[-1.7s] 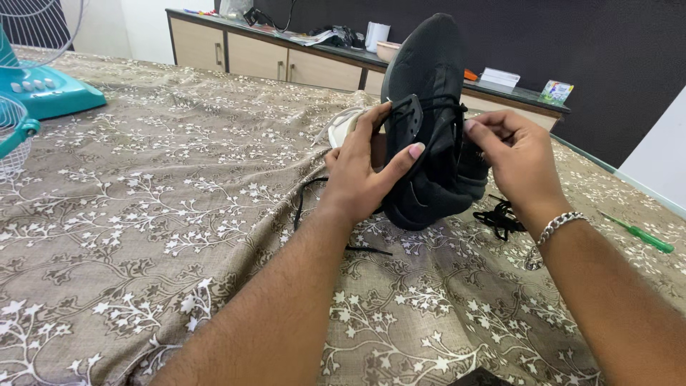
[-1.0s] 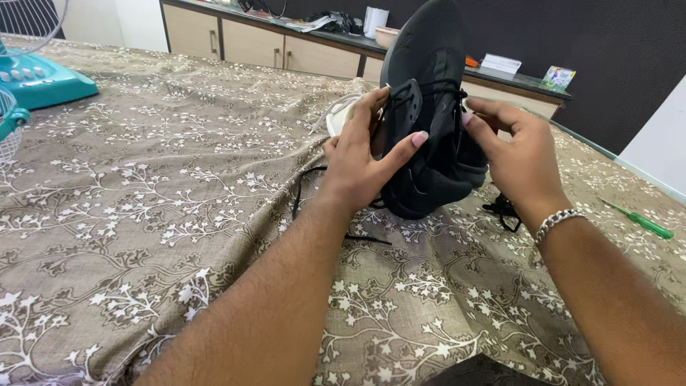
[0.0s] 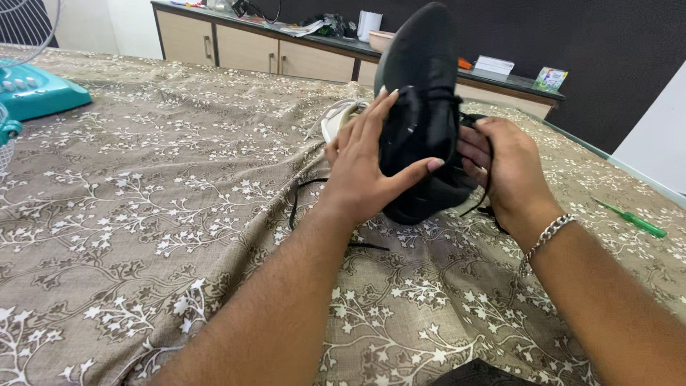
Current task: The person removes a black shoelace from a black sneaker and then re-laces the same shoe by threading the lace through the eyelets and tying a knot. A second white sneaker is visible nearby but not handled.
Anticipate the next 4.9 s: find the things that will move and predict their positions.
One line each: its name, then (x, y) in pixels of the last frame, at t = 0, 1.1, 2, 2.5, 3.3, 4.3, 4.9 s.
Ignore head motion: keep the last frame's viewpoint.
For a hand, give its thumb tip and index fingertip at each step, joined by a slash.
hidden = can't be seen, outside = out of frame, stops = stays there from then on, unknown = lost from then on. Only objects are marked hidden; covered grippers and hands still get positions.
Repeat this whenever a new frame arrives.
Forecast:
left hand: (436, 170)/(388, 93) (442, 179)/(378, 92) (443, 199)/(372, 99) (437, 196)/(370, 97) (435, 195)/(368, 97) (435, 162)/(427, 147) (422, 128)/(372, 114)
right hand: (488, 125)/(476, 129) (458, 134)/(457, 122) (512, 118)/(474, 120) (471, 121)/(463, 122) (477, 112)/(476, 122) (467, 123)/(458, 117) (503, 113)/(474, 119)

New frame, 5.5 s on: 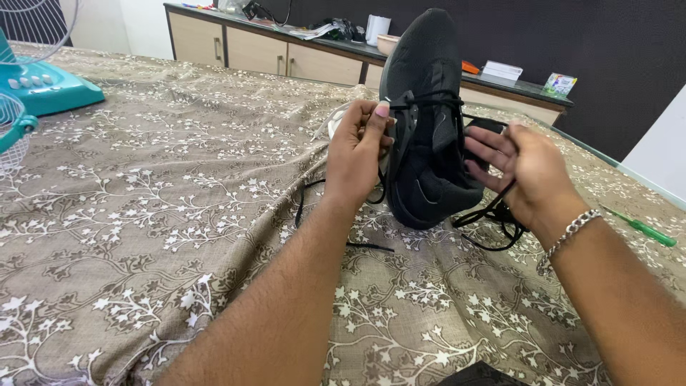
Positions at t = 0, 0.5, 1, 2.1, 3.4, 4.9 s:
black sneaker: (427, 123) (428, 124) (428, 126) (435, 124) (448, 143) (425, 126)
black shoelace: (461, 114) (451, 105) (453, 108) (482, 95) (484, 113) (419, 111)
left hand: (382, 107)/(388, 119) (403, 122)/(396, 116) (387, 116)/(388, 121) (466, 96)/(428, 84) (477, 115)/(476, 102) (399, 106)/(378, 81)
right hand: (520, 124)/(496, 127) (469, 126)/(463, 119) (483, 125)/(471, 133) (535, 88)/(502, 94) (496, 109)/(470, 112) (429, 105)/(428, 106)

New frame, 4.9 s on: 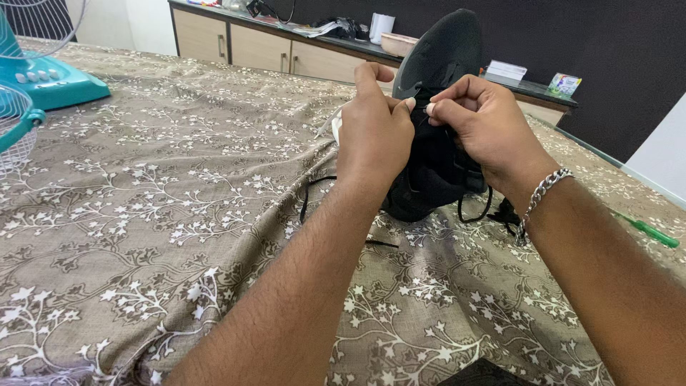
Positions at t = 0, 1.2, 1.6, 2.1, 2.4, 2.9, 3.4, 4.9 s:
black shoelace: (424, 109) (423, 104) (423, 100) (411, 103) (386, 109) (403, 115) (405, 110) (373, 99)
left hand: (405, 104)/(385, 79) (407, 105)/(380, 75) (415, 102)/(382, 73) (394, 96)/(365, 83) (336, 99)/(325, 97) (403, 133)/(395, 131) (391, 111)/(393, 116) (335, 98)/(329, 100)
right hand: (435, 103)/(434, 104) (428, 105)/(435, 105) (425, 111)/(430, 109) (415, 121)/(425, 94) (413, 132)/(428, 110) (415, 132)/(427, 109) (414, 135)/(426, 112) (415, 136)/(428, 115)

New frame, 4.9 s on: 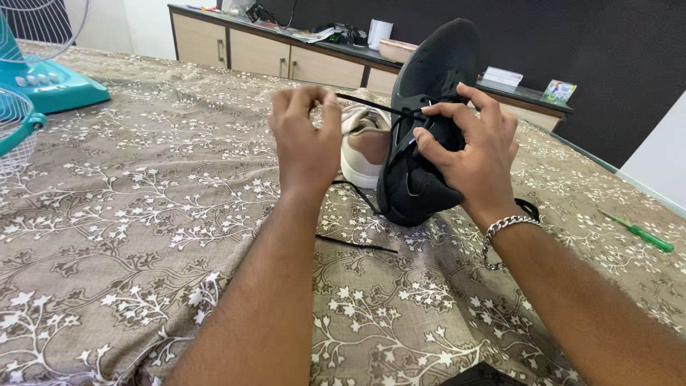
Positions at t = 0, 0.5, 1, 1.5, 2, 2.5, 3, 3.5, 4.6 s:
black shoelace: (373, 105) (351, 133) (385, 120) (357, 171) (396, 155) (401, 147) (401, 144) (398, 140) (354, 159)
left hand: (335, 103)/(329, 105) (267, 98)/(283, 102) (369, 124)/(361, 131) (364, 114)/(378, 155) (403, 171)/(376, 165) (423, 172)/(393, 152) (420, 170)/(390, 156) (416, 162)/(395, 160) (351, 110)/(379, 72)
right hand: (414, 141)/(427, 120) (415, 140)/(427, 119) (414, 143)/(427, 116) (419, 142)/(429, 116) (455, 154)/(462, 141) (459, 156)/(452, 136) (459, 156)/(448, 138) (461, 153)/(445, 140) (360, 208)/(372, 194)

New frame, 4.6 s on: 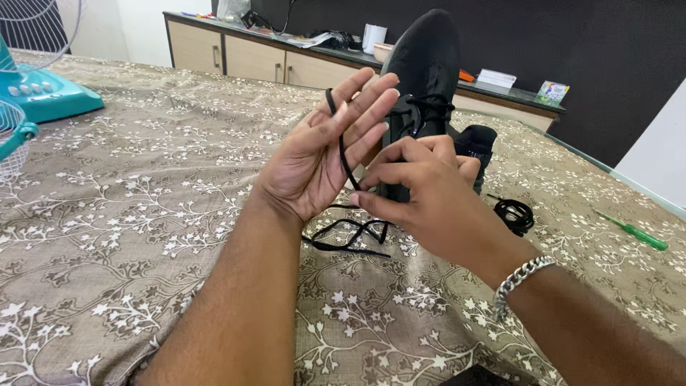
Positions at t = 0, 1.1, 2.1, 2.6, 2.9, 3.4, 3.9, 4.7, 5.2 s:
black sneaker: (420, 112) (420, 112) (420, 112) (420, 112) (420, 112) (449, 126) (451, 111) stops
black shoelace: (345, 161) (296, 161) (383, 104) (402, 125) (401, 154) (445, 128) (450, 126) (455, 123) (458, 125)
left hand: (340, 111)/(368, 72) (263, 78)/(280, 37) (347, 113)/(334, 156) (450, 95)/(458, 64) (456, 103)/(455, 90) (437, 132)/(437, 121) (444, 121)/(434, 108) (452, 127)/(445, 116) (449, 145)/(438, 98)
right hand: (353, 210)/(364, 195) (327, 267)/(335, 223) (458, 88)/(432, 95) (452, 82)/(446, 86) (471, 99)/(461, 109) (448, 139)/(454, 133) (460, 131)/(451, 134) (465, 130)/(452, 132) (473, 127)/(463, 132)

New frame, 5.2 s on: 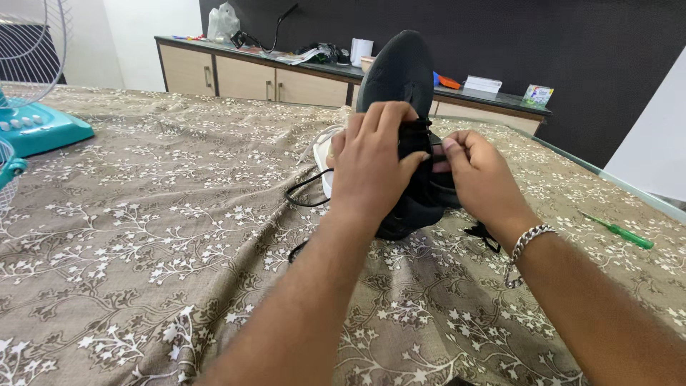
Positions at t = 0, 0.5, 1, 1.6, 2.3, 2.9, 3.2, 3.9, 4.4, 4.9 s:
black sneaker: (407, 137) (394, 139) stops
black shoelace: (434, 139) (421, 133) (427, 141) (428, 139) (424, 141) (434, 145) (427, 139) (430, 141) (434, 146) (432, 139)
left hand: (423, 160)/(409, 116) (398, 178)/(357, 126) (401, 180)/(355, 133) (399, 184)/(351, 136) (398, 182)/(351, 140) (397, 181)/(351, 140) (398, 181)/(352, 141) (397, 182)/(355, 146) stops
right hand: (447, 141)/(440, 146) (443, 149)/(442, 137) (484, 155)/(472, 158) (445, 151)/(444, 151) (434, 155)/(432, 150) (450, 161)/(451, 155) (440, 153)/(442, 149) (437, 156)/(440, 149) (447, 168)/(447, 164) (455, 153)/(454, 160)

